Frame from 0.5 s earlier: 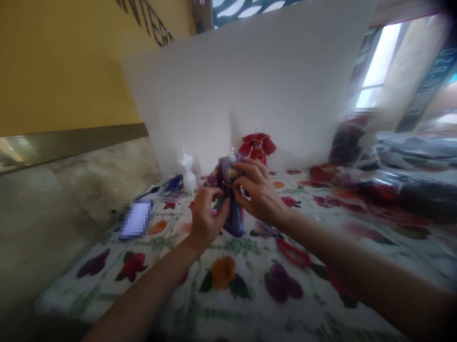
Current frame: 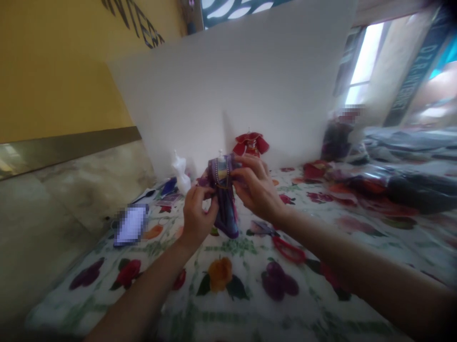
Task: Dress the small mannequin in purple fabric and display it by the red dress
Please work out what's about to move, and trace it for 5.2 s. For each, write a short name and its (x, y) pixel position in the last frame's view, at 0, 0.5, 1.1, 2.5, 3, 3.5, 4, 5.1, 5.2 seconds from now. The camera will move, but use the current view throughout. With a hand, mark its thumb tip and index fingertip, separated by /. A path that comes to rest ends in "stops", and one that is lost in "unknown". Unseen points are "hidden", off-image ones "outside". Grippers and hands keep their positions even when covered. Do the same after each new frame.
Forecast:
small mannequin in purple striped dress: (224, 193) (228, 189) (226, 190) (226, 191) (228, 189) (231, 185) (269, 153) (279, 153) (276, 156)
left hand: (214, 196)/(214, 194) (215, 191)/(212, 178) (217, 173)/(209, 163) (226, 170)/(215, 151) (217, 149)/(214, 142) (229, 146)/(226, 147) (270, 120)/(268, 122) (280, 126)/(279, 128) (279, 126)/(279, 128)
right hand: (238, 183)/(232, 177) (238, 191)/(242, 168) (231, 175)/(231, 166) (244, 220)/(240, 213) (245, 212)/(241, 204) (274, 211)/(266, 202) (309, 189)/(301, 186) unknown

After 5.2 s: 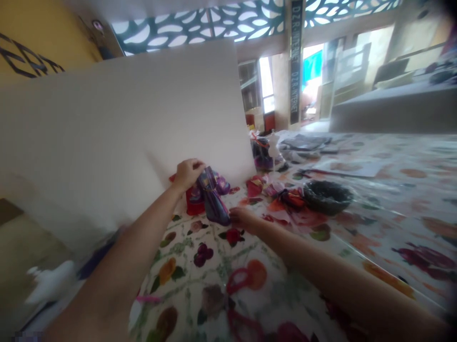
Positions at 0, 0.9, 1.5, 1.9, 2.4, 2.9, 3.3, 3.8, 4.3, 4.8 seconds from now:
left hand: (205, 166)/(206, 167) (209, 207)/(209, 206) (213, 203)/(209, 198) (211, 201)/(207, 205) (211, 200)/(206, 205) (210, 201)/(207, 204) (211, 201)/(207, 204) (209, 197)/(208, 201) stops
right hand: (226, 209)/(224, 211) (223, 196)/(219, 194) (223, 190)/(223, 194) (224, 191)/(225, 194) (230, 207)/(225, 202) (232, 204)/(229, 203) (230, 212)/(229, 212) (222, 191)/(224, 196) (222, 189)/(224, 193) (228, 199)/(224, 196)

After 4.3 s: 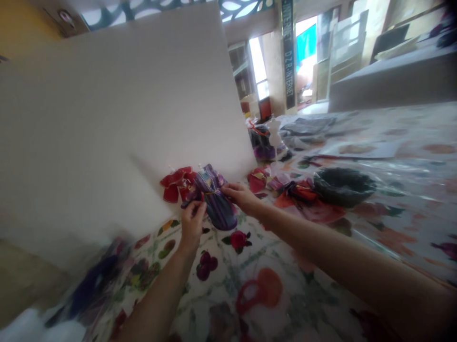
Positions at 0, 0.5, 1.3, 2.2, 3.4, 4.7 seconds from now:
right hand: (220, 190)/(222, 193) (228, 201)/(224, 197) (227, 195)/(230, 199) (224, 211)/(224, 208) (220, 196)/(224, 196) (222, 195)/(229, 198)

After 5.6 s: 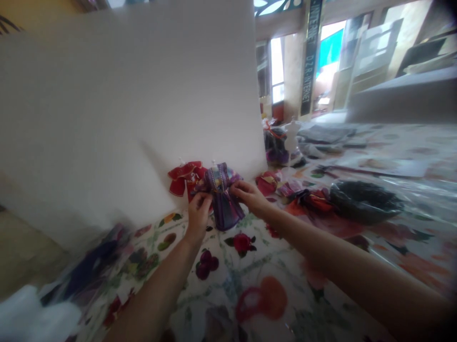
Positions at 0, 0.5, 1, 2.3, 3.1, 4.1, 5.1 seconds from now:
right hand: (230, 189)/(234, 193) (231, 188)/(234, 192) (230, 188)/(234, 192) (231, 190)/(234, 192) (244, 181)/(246, 184) (232, 193)/(231, 185) (236, 175)/(232, 168)

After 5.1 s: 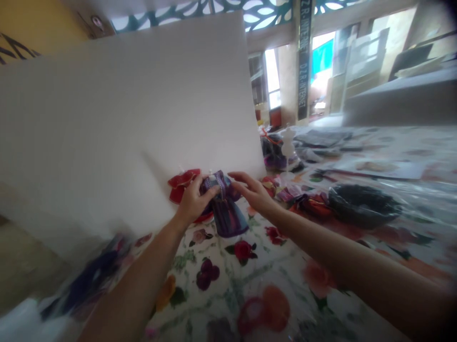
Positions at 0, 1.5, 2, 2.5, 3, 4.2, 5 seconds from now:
left hand: (218, 186)/(213, 178) (218, 181)/(214, 174) (217, 186)/(213, 178) (217, 188)/(213, 179) (216, 218)/(217, 215) (223, 211)/(221, 217) (219, 216)/(214, 212)
right hand: (233, 182)/(229, 176) (239, 185)/(236, 183) (245, 179)/(246, 170) (229, 183)/(228, 175) (240, 198)/(238, 194) (234, 200)/(238, 205) (234, 200)/(237, 205)

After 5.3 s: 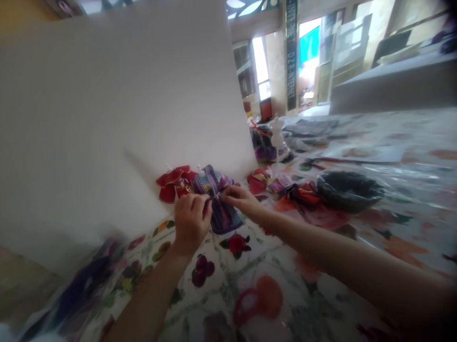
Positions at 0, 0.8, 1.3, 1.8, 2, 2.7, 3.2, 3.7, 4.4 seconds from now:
right hand: (220, 197)/(225, 199) (219, 197)/(226, 199) (220, 196)/(226, 198) (214, 193)/(215, 186) (213, 194)/(214, 187) (214, 194)/(213, 185) (223, 198)/(218, 189) (223, 199)/(226, 200) (217, 193)/(223, 189)

